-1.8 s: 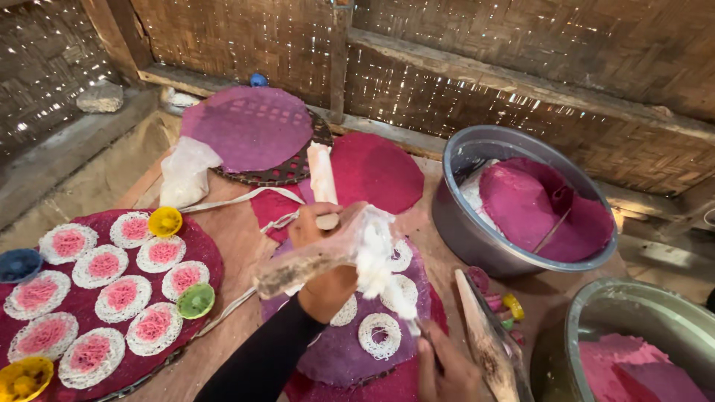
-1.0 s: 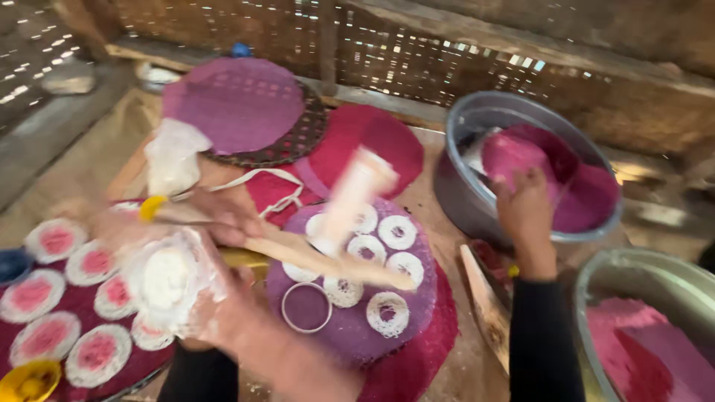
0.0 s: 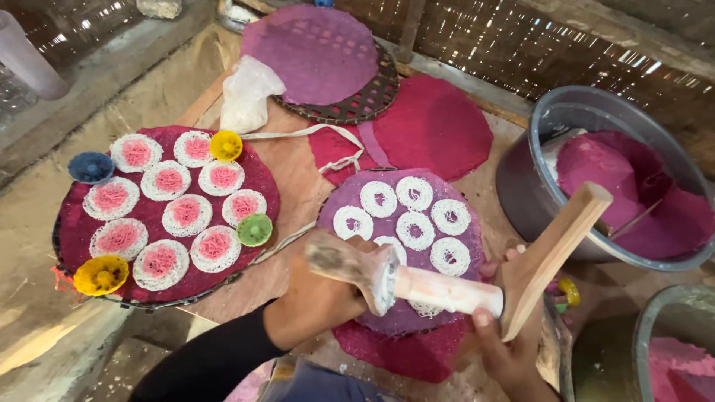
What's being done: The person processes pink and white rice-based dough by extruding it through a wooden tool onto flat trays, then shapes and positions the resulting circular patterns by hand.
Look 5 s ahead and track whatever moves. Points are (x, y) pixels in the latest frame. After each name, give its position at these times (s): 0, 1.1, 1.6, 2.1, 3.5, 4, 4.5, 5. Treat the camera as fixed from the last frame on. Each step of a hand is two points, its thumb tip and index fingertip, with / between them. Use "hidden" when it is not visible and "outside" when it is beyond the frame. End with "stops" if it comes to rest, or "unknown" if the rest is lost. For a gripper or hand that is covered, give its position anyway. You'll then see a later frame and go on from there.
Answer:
wooden press handle with brass barrel: (374, 277) (408, 260) (356, 256) (359, 263) (381, 241) (329, 239) (325, 242) (352, 254)
pale wooden plunger with white piston: (527, 285) (471, 241) (386, 238) (387, 245) (419, 231) (356, 213) (348, 213) (381, 232)
thin white ring mold: (349, 273) (349, 273) (349, 273) (349, 273) (349, 273) (351, 279) (384, 297) (390, 313)
left hand: (382, 293)/(382, 262) (313, 185)/(363, 121) (284, 170)/(317, 183) (286, 175)/(309, 188) (368, 257)/(380, 228) (363, 242)/(347, 208) (359, 244)/(346, 212) (387, 262)/(375, 226)
right hand: (482, 310)/(516, 260) (496, 283)/(455, 281) (426, 258)/(399, 278) (421, 263)/(408, 284) (442, 255)/(427, 272) (340, 302)/(362, 250) (381, 326)/(384, 265) (428, 307)/(426, 264)

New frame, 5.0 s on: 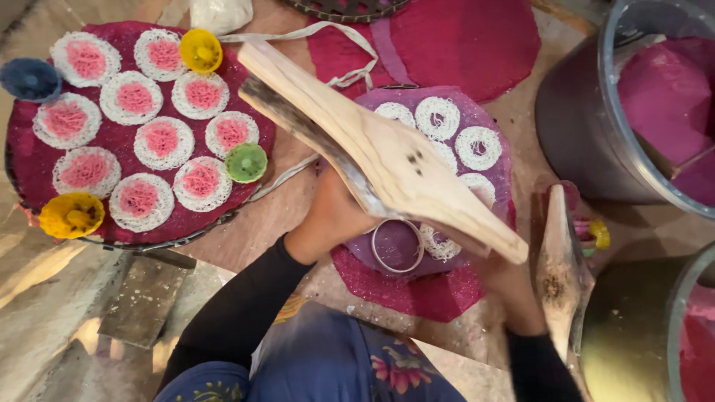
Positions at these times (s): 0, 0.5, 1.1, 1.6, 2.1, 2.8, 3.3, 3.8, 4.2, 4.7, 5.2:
wooden press handle with brass barrel: (363, 192) (452, 240) (406, 235) (429, 245) (396, 232) (426, 228) (420, 212) (370, 207) (319, 203) stops
pale wooden plunger with white piston: (400, 165) (506, 233) (436, 229) (457, 234) (425, 224) (458, 224) (459, 207) (349, 173) stops
left hand: (406, 203)/(393, 157) (350, 124)/(441, 123) (342, 137)/(349, 170) (359, 148)/(364, 176) (329, 131)/(337, 164) (407, 218)/(409, 222) (403, 234)/(407, 199) (377, 195)/(362, 160) (377, 199)/(361, 159) (373, 192)/(358, 154) (372, 193)/(359, 157)
right hand: (448, 251)/(450, 202) (537, 280)/(485, 262) (458, 253)/(468, 276) (476, 251)/(510, 288) (445, 251)/(466, 269) (480, 259)/(474, 256) (478, 249)/(467, 254) (421, 238)/(421, 210) (426, 238)/(420, 218) (404, 266)/(426, 218) (393, 264)/(425, 218)

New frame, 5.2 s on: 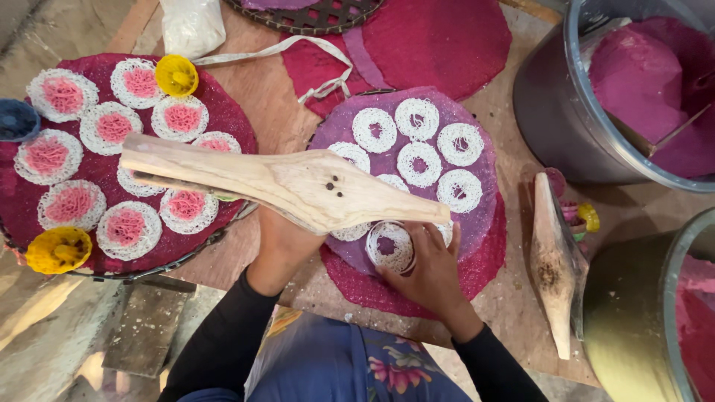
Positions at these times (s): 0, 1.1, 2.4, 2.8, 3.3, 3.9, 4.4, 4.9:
wooden press handle with brass barrel: (288, 214) (296, 212) hidden (430, 306) (416, 261) (452, 269) (481, 193) (459, 185)
pale wooden plunger with white piston: (322, 188) (327, 187) (358, 221) (488, 337) (578, 348) (518, 118) (452, 88) (441, 99)
thin white ring mold: (391, 248) (395, 250) (492, 302) (519, 310) stops
left hand: (342, 204)/(325, 170) (345, 202)/(332, 170) (376, 228)/(374, 199) (506, 320)/(534, 293) (385, 281)/(407, 252) (484, 221)/(464, 171) (491, 142)/(456, 112) (462, 160)/(427, 121)
right hand: (378, 271)/(405, 222) (379, 271)/(404, 222) (492, 303)/(531, 264) (647, 210)/(612, 214) (562, 300)/(639, 307) (619, 67)/(595, 59) (583, 168)/(596, 147) (555, 222)/(571, 194)

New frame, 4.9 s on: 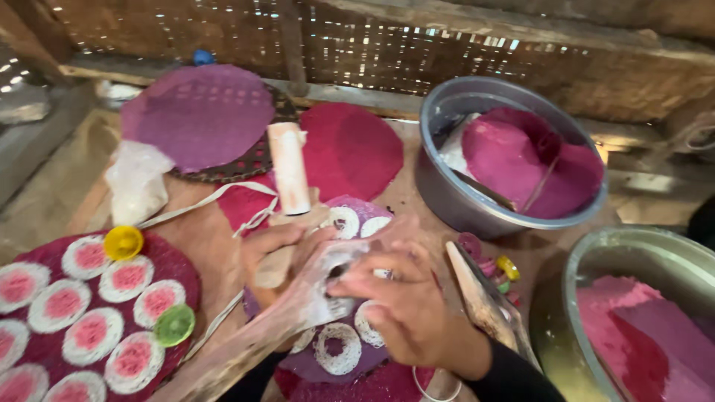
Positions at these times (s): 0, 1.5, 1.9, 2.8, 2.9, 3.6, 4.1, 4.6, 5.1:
wooden press handle with brass barrel: (330, 281) (379, 269) (366, 285) (358, 244) (349, 267) (288, 256) (310, 246) (189, 262) (234, 281)
pale wooden plunger with white piston: (296, 223) (326, 210) (313, 221) (311, 204) (303, 223) (247, 225) (269, 214) (260, 214) (349, 354)
wooden-handled knife coated in white dough: (483, 190) (485, 127) (476, 153) (501, 258) (468, 262) (424, 266) (389, 263) (482, 154) (482, 175)
left hand: (328, 262)/(290, 241) (361, 255)/(356, 244) (351, 273)/(348, 255) (376, 236)/(361, 210) (365, 254)/(355, 224) (327, 220)/(278, 206) (300, 204)/(273, 200) (198, 223)/(218, 197) (269, 250)/(294, 220)
right hand: (378, 296)/(367, 276) (466, 137)/(469, 138) (469, 158)/(470, 163) (531, 268)/(519, 248) (499, 280)/(489, 254) (431, 311)/(437, 285) (398, 306)/(399, 282) (494, 170)/(493, 168) (410, 309)/(396, 294)

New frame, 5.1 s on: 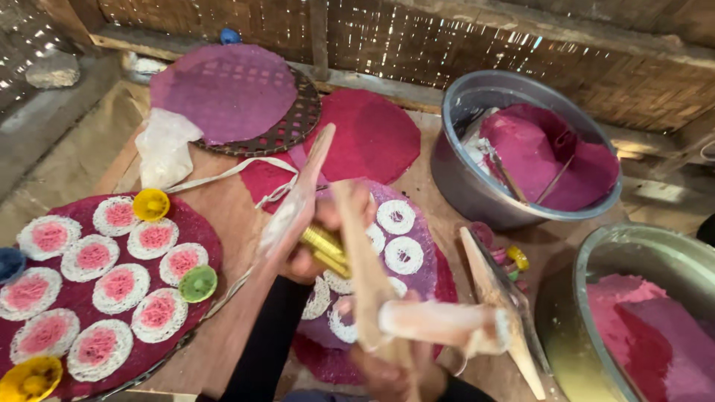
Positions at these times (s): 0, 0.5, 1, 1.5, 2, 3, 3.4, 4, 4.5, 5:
wooden press handle with brass barrel: (285, 229) (365, 302) (375, 352) (359, 166) (390, 131) stops
pale wooden plunger with white piston: (378, 313) (511, 288) (429, 347) (387, 161) (373, 136) (370, 141) stops
dark wooden press handle with red barrel: (518, 307) (518, 307) (518, 307) hidden hidden (476, 282) (376, 304) (353, 315) (346, 310) (311, 295)
stained wooden plunger with white piston: (497, 307) (497, 307) (497, 307) hidden hidden (509, 299) (414, 293) (376, 295) (373, 293) (337, 274)
left hand: (313, 207)/(337, 181) (378, 324)/(372, 286) (374, 381)/(376, 345) (296, 265)/(263, 240) (287, 307)/(278, 303) (307, 280)/(271, 213) (212, 217)/(296, 199) (249, 235)/(270, 256) (254, 234)/(271, 257) (188, 214)/(218, 236)
right hand: (432, 281)/(417, 268) (467, 315)/(481, 272) (387, 363)/(420, 298) (382, 206)/(388, 191) (391, 161)/(411, 137) (472, 359)/(486, 319) (436, 339)/(409, 327) (404, 311)/(415, 332) (399, 316)/(415, 330) (370, 282)/(381, 311)

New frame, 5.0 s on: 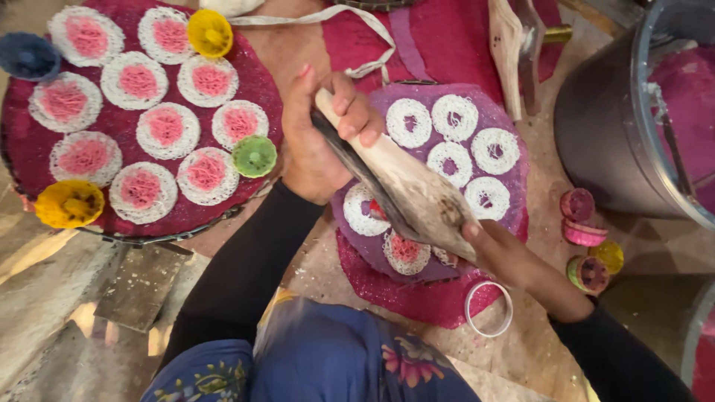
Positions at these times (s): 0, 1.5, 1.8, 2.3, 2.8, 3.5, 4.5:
dark wooden press handle with red barrel: (397, 214) (423, 232) (456, 298) (474, 307) outside outside outside
stained wooden plunger with white piston: (430, 201) (512, 279) (562, 287) (695, 312) (670, 310) outside outside
left hand: (304, 68)/(333, 113) (466, 237)/(476, 212) (448, 271)/(458, 243) (460, 343)/(486, 311) (520, 334)/(562, 356) (676, 346)/outside outside
right hand: (469, 226)/(457, 254) (669, 153)/(637, 104) (551, 257)/(605, 218) (680, 261)/(698, 256) outside/(711, 359) outside outside

